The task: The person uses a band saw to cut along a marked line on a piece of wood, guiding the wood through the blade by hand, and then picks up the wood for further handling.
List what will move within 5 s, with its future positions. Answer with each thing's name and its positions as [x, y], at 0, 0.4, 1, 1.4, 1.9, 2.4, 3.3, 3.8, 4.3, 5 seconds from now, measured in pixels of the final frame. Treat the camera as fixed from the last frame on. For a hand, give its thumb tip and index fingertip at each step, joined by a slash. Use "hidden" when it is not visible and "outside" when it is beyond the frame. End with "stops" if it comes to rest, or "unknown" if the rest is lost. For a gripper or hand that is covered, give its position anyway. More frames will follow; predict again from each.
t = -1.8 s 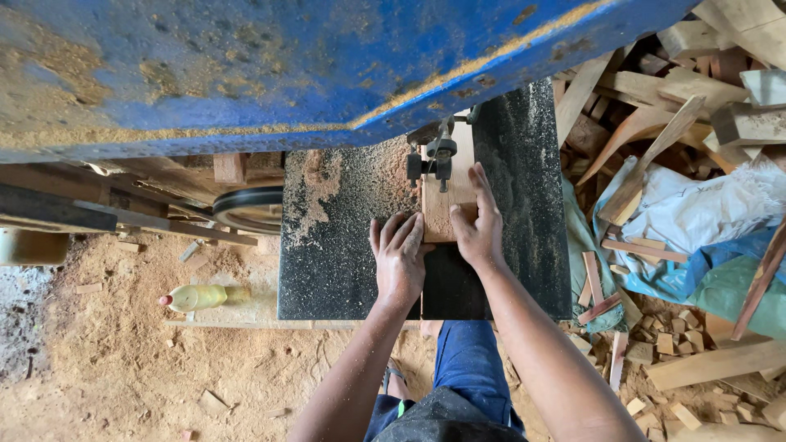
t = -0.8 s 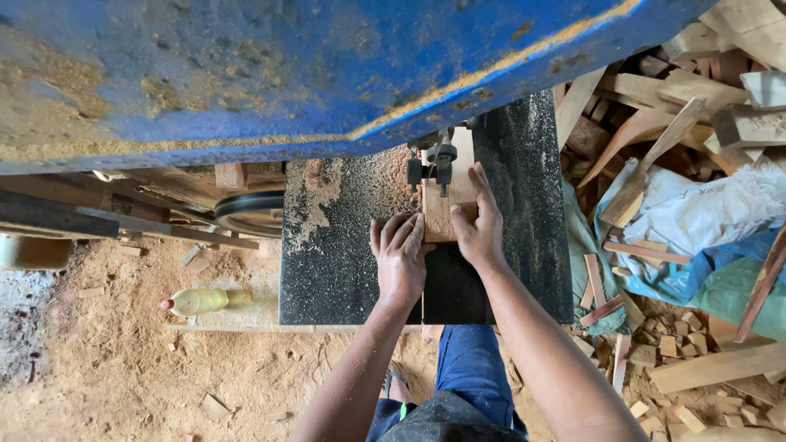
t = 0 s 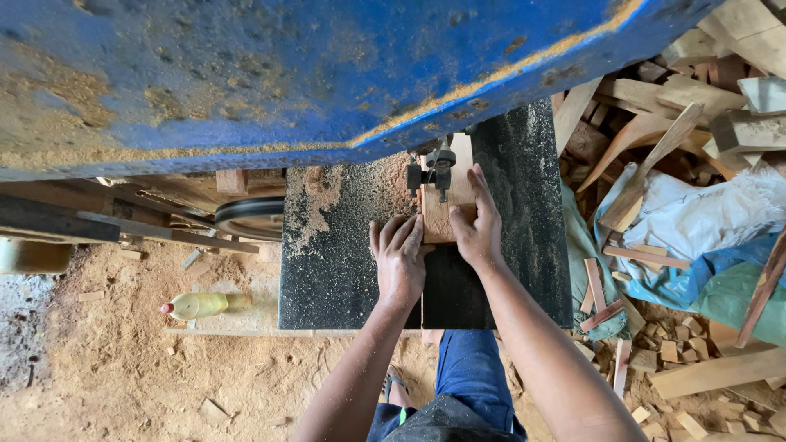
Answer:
left hand: [424, 244]/[420, 215] [424, 243]/[418, 214] [428, 240]/[422, 228] [424, 242]/[422, 227] [425, 237]/[421, 227] [429, 237]/[420, 223] [428, 231]/[419, 223] [428, 228]/[420, 225] [426, 226]/[420, 223] [423, 221]/[419, 219]
right hand: [455, 206]/[471, 170] [454, 205]/[471, 168] [456, 201]/[473, 164] [457, 201]/[473, 164] [459, 199]/[473, 162] [461, 198]/[476, 161] [460, 192]/[475, 156] [457, 235]/[465, 194] [464, 225]/[465, 190] [463, 220]/[465, 187]

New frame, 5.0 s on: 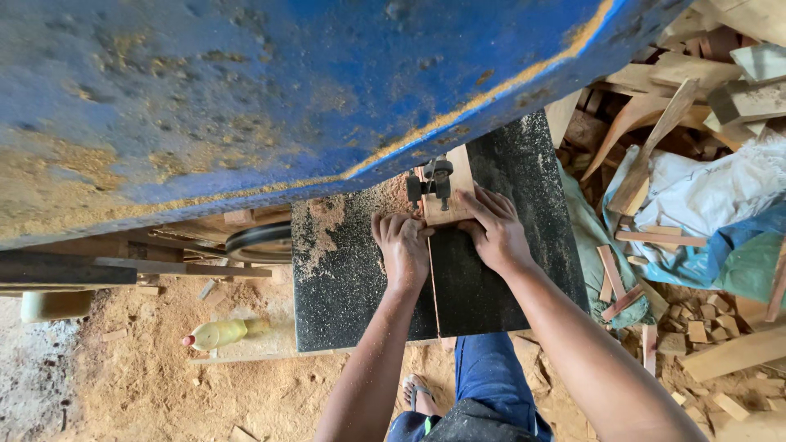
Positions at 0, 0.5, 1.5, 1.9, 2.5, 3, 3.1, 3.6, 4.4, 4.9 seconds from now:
long curved wooden plank: [451, 184] [451, 183] [453, 177] [464, 170] [618, 149] [458, 174] [461, 168] [481, 161] [482, 182] [517, 270]
small wood offcut: hidden hidden hidden hidden hidden [414, 201] [414, 201] [378, 242] [349, 311] outside
left hand: [424, 228]/[420, 226] [425, 231]/[415, 222] [383, 304]/[382, 289] [398, 313]/[399, 296] [511, 320]/[518, 299] [381, 313]/[385, 297] [374, 274]/[379, 249] [363, 264]/[373, 255] [348, 358]/[333, 316] outside
right hand: [464, 223]/[462, 191] [462, 222]/[463, 189] [458, 211]/[461, 181] [470, 203]/[467, 182] [613, 219]/[613, 207] [473, 199]/[469, 171] [473, 200]/[468, 172] [501, 192]/[495, 160] [521, 301]/[556, 270] outside

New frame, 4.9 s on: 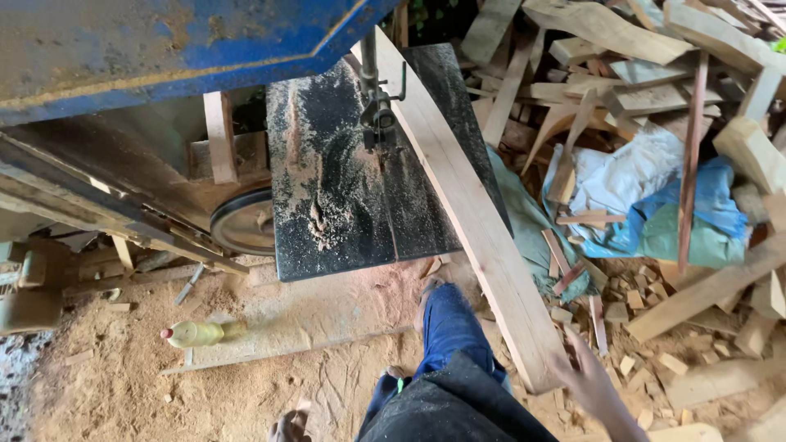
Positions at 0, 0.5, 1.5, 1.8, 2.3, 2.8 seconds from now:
long curved wooden plank: [459, 196] [459, 184] [413, 312] [426, 337] [430, 353] [433, 310]
left hand: [306, 432]/[291, 402] [465, 345]/[444, 316] outside outside outside outside
right hand: [550, 355]/[568, 325] [530, 313]/[521, 310] [509, 424]/[504, 409] [475, 365]/[469, 328] [444, 333]/[452, 293] [447, 301]/[447, 271]

